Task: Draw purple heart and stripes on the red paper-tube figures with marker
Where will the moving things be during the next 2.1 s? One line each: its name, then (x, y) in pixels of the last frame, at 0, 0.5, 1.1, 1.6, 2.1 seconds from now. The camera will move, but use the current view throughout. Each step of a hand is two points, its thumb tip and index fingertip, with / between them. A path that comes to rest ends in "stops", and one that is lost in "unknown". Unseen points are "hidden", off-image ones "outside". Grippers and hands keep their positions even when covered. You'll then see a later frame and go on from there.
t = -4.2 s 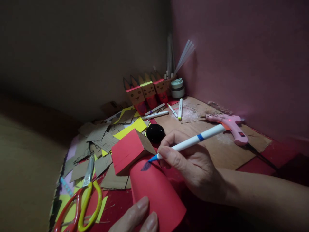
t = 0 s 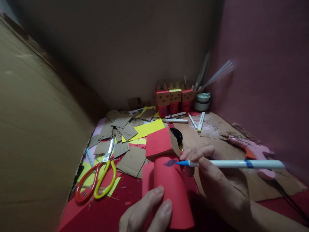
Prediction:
red paper-tube figure with box head: hidden hidden (186, 169) (192, 171) (171, 168)
white marker with blue tip and band: (231, 164) (265, 167) (269, 163) (290, 200) (300, 229)
right hand: (201, 159)/(193, 166) (226, 151)/(215, 154) (229, 145)/(217, 147) (241, 168)/(228, 164) (228, 200)/(220, 207)

